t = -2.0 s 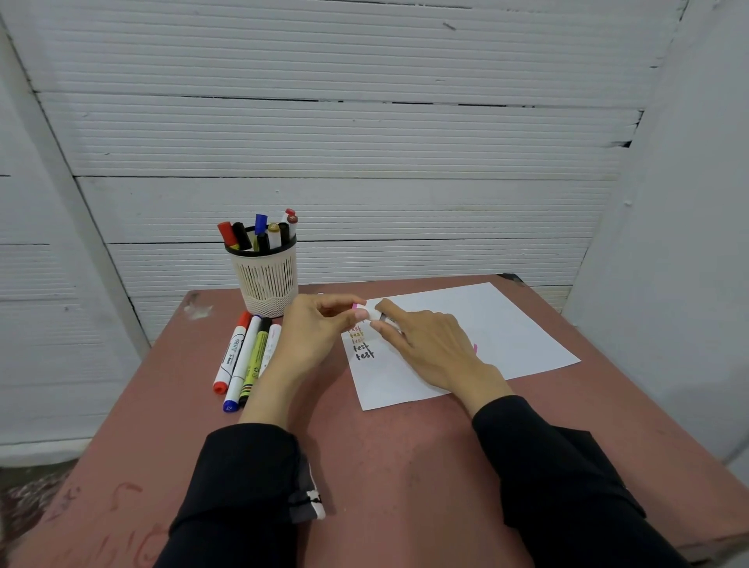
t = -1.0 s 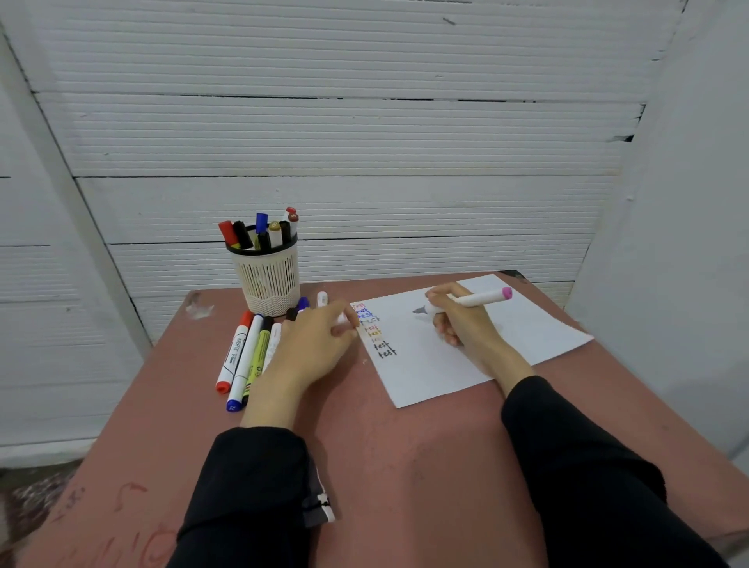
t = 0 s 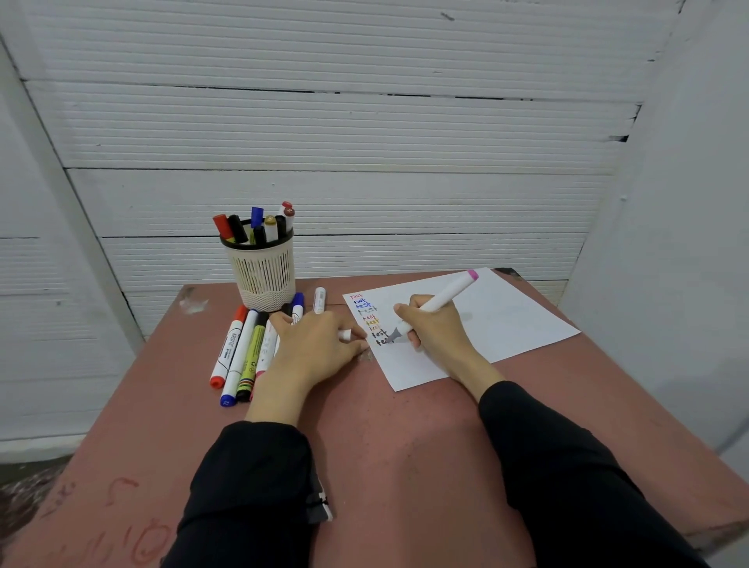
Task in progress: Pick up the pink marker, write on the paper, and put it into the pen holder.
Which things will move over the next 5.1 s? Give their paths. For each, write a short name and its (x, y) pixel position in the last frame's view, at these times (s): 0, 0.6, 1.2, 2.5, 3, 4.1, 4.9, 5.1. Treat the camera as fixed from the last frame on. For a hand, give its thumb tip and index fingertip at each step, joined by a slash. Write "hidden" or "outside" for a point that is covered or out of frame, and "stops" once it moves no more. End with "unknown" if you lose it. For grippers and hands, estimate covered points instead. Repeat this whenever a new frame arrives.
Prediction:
white marker with pink ends: (440, 300) (436, 304) (437, 304) (468, 295) (439, 282) (425, 286) (401, 287) (371, 286)
white and pink marker cap: (344, 335) (347, 335) (348, 334) (348, 319) (354, 303) (374, 302) (364, 283) (335, 271)
left hand: (365, 330)/(363, 327) (371, 331)/(358, 333) (372, 332)/(359, 332) (359, 315)/(355, 303) (360, 303)/(356, 296) (385, 301)/(386, 293) (371, 282)/(368, 277) (344, 266)/(336, 254)
right hand: (398, 307)/(420, 322) (402, 318)/(415, 327) (406, 317)/(415, 326) (433, 287)/(427, 289) (423, 269)/(417, 286) (407, 277)/(405, 290) (439, 270)/(442, 290) (411, 287)/(414, 306)

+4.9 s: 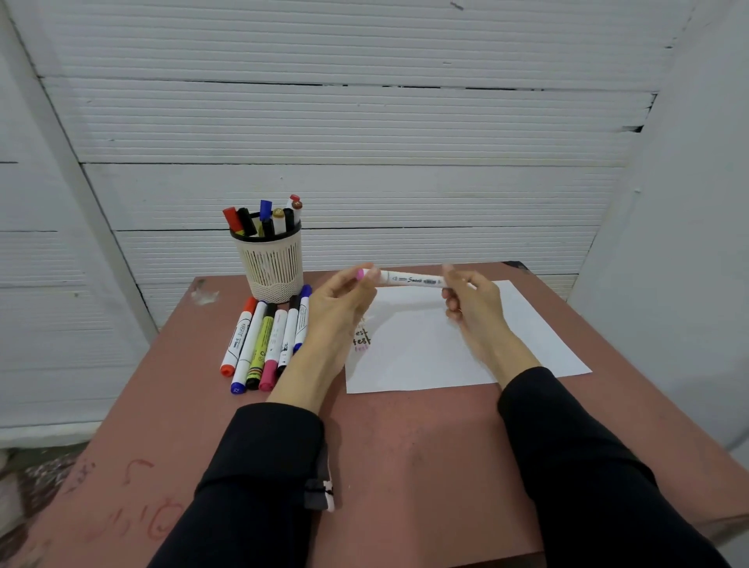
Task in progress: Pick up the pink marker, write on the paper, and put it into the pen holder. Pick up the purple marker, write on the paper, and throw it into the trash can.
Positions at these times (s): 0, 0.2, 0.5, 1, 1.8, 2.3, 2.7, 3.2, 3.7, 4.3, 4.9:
white marker with pink ends: (407, 279) (377, 278) (293, 240) (233, 212) (248, 219) stops
white and pink marker cap: (370, 275) (342, 263) (270, 221) (213, 184) (245, 209) stops
purple marker with white barrel: (332, 298) (332, 298) (332, 298) (332, 298) (332, 298) (393, 254) (380, 285) (376, 306) (381, 306) (409, 262) (428, 290)
purple marker cap: hidden hidden (335, 330) (335, 330) (349, 301) (359, 282) (359, 297) (359, 304) (358, 302) (328, 277) (357, 303)
left hand: (377, 274)/(374, 269) (351, 258)/(342, 246) (281, 223)/(268, 199) (225, 190)/(216, 164) (328, 307)/(310, 312) (347, 280)/(351, 273) (336, 295)/(337, 258) (324, 316)/(337, 272) (334, 307)/(341, 260) (339, 276)/(336, 286) (364, 301)/(349, 322)
right hand: (445, 263)/(448, 282) (417, 279)/(420, 298) (394, 306)/(385, 300) (365, 305)/(357, 305) (400, 308)/(387, 299) (412, 310)/(408, 306) (378, 306)/(377, 280) (361, 309)/(381, 323) (360, 304)/(393, 337) (396, 292)/(392, 278) (411, 283)/(410, 292)

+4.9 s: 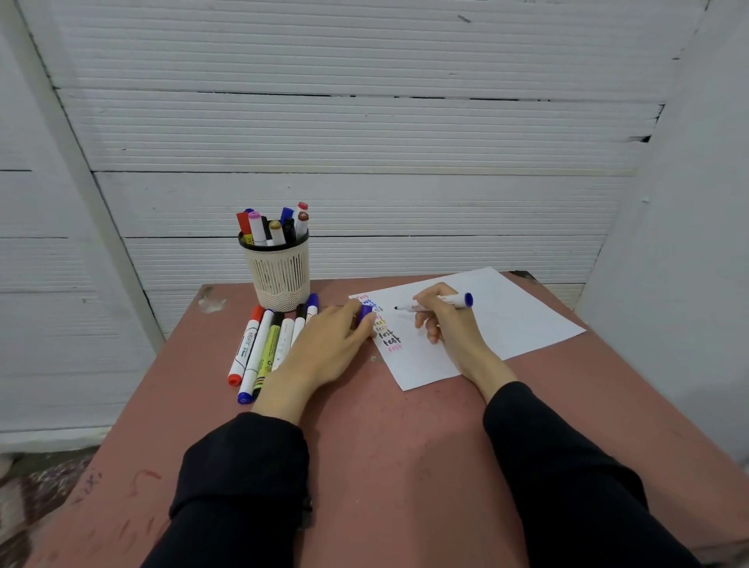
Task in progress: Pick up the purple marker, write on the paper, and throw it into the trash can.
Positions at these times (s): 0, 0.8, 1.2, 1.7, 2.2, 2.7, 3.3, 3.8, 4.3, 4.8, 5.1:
purple marker with white barrel: (439, 303) (435, 316) (434, 316) (438, 314) (430, 323) (444, 294) (427, 294) (427, 287) (427, 290) outside outside
purple marker cap: (364, 313) (362, 313) (362, 314) (362, 314) (349, 306) (373, 315) (378, 308) (381, 304) (387, 309) (711, 363) outside
white sheet of paper: (459, 324) (459, 324) (459, 324) (459, 324) (443, 338) (437, 354) stops
left hand: (371, 311)/(356, 331) (371, 311)/(356, 332) (371, 311)/(354, 332) (373, 312)/(357, 331) (358, 302)/(348, 311) (378, 318)/(376, 319) (383, 313)/(388, 308) (387, 299)/(391, 312) (396, 307)/(400, 307) (647, 367)/(654, 371) (717, 417)/(690, 421)
right hand: (418, 293)/(417, 302) (414, 314)/(432, 327) (415, 312)/(432, 326) (418, 312)/(440, 323) (407, 326)/(416, 309) (428, 274)/(437, 292) (417, 283)/(418, 298) (415, 275)/(418, 289) (445, 261)/(444, 282) outside outside

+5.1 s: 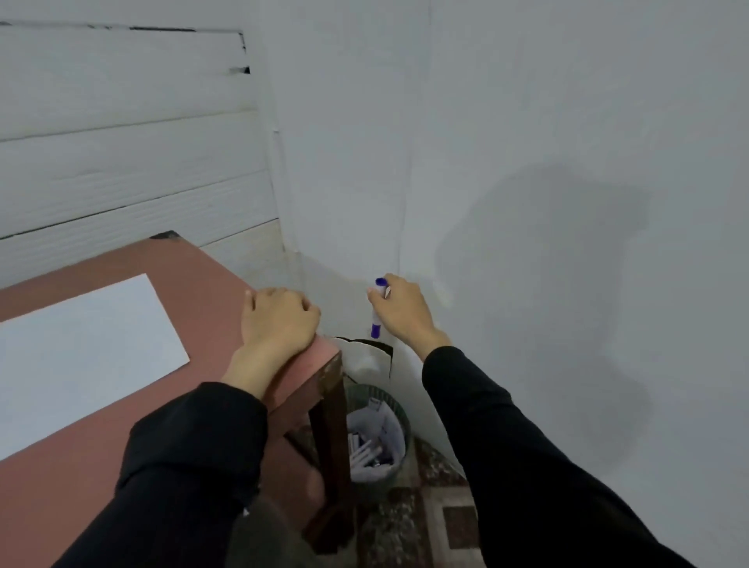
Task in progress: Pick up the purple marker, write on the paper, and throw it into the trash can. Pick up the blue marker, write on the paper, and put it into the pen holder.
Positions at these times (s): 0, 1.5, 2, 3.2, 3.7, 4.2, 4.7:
left hand: (309, 299)/(306, 309) outside outside outside outside outside outside
right hand: (374, 287)/(379, 295) (63, 310)/(46, 304) outside outside outside outside outside

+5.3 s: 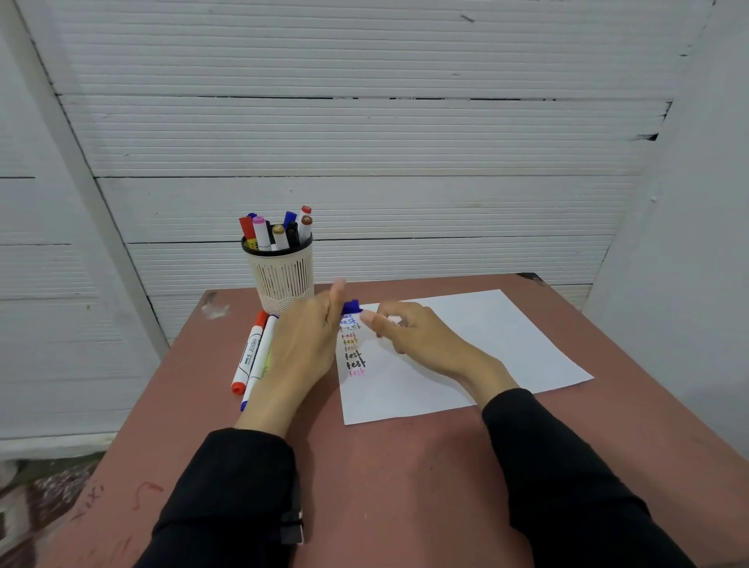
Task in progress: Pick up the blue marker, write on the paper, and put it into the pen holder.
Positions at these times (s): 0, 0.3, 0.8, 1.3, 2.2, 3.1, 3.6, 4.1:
blue marker with white barrel: (394, 319) (431, 309) (447, 302) (451, 305) (433, 318) (439, 312) (443, 310) (441, 323)
blue marker cap: (350, 307) (345, 309) (375, 320) (367, 346) stops
white sheet of paper: (447, 355) (447, 353) (452, 325) stops
left hand: (346, 281)/(337, 323) (363, 358)/(344, 328) (392, 340)/(368, 334) (383, 349)/(366, 354) (380, 366)/(383, 345) (380, 367)/(383, 345) (381, 366)/(382, 346) (381, 356)/(374, 349)
right hand: (362, 309)/(390, 337) (428, 296)/(418, 280) (418, 283)/(412, 300) (416, 289)/(428, 311) (407, 319)/(424, 335) (415, 318)/(430, 328) (419, 318)/(441, 322) (422, 323)/(418, 311)

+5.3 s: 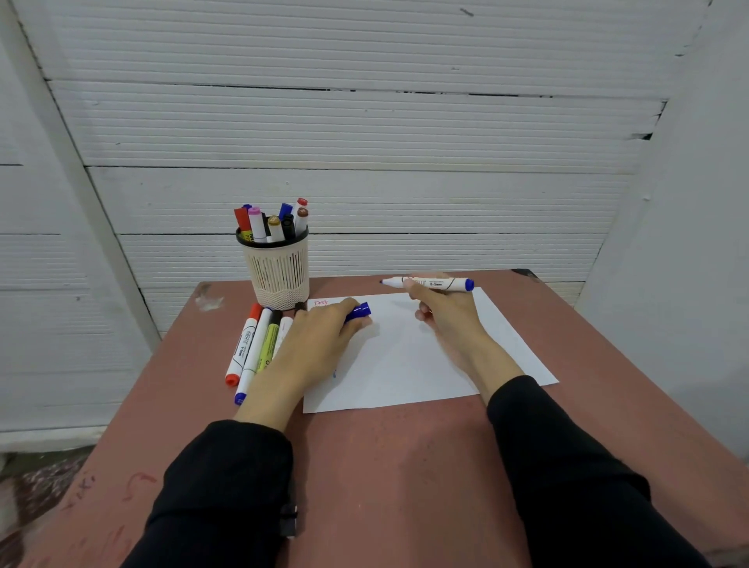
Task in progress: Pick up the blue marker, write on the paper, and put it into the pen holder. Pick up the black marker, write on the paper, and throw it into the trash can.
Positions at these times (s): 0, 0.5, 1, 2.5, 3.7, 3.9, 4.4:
blue marker with white barrel: (428, 283) (416, 285) (410, 287) (236, 216) (246, 232) stops
blue marker cap: (359, 312) (364, 305) (367, 303) (220, 192) (244, 225) stops
black marker with white barrel: (300, 309) (300, 309) (300, 309) (300, 309) (349, 279) (413, 309) (381, 312)
left hand: (366, 312)/(357, 317) (365, 305)/(365, 310) (366, 299)/(363, 324) (229, 202)/(226, 177) (341, 288)/(332, 294) (396, 313)/(391, 317) (293, 295)/(256, 293)
right hand: (406, 281)/(407, 285) (399, 281)/(395, 292) (393, 283)/(387, 293) (355, 319)/(337, 312) (410, 286)/(399, 280) (440, 270)/(424, 292) (434, 281)/(423, 303)

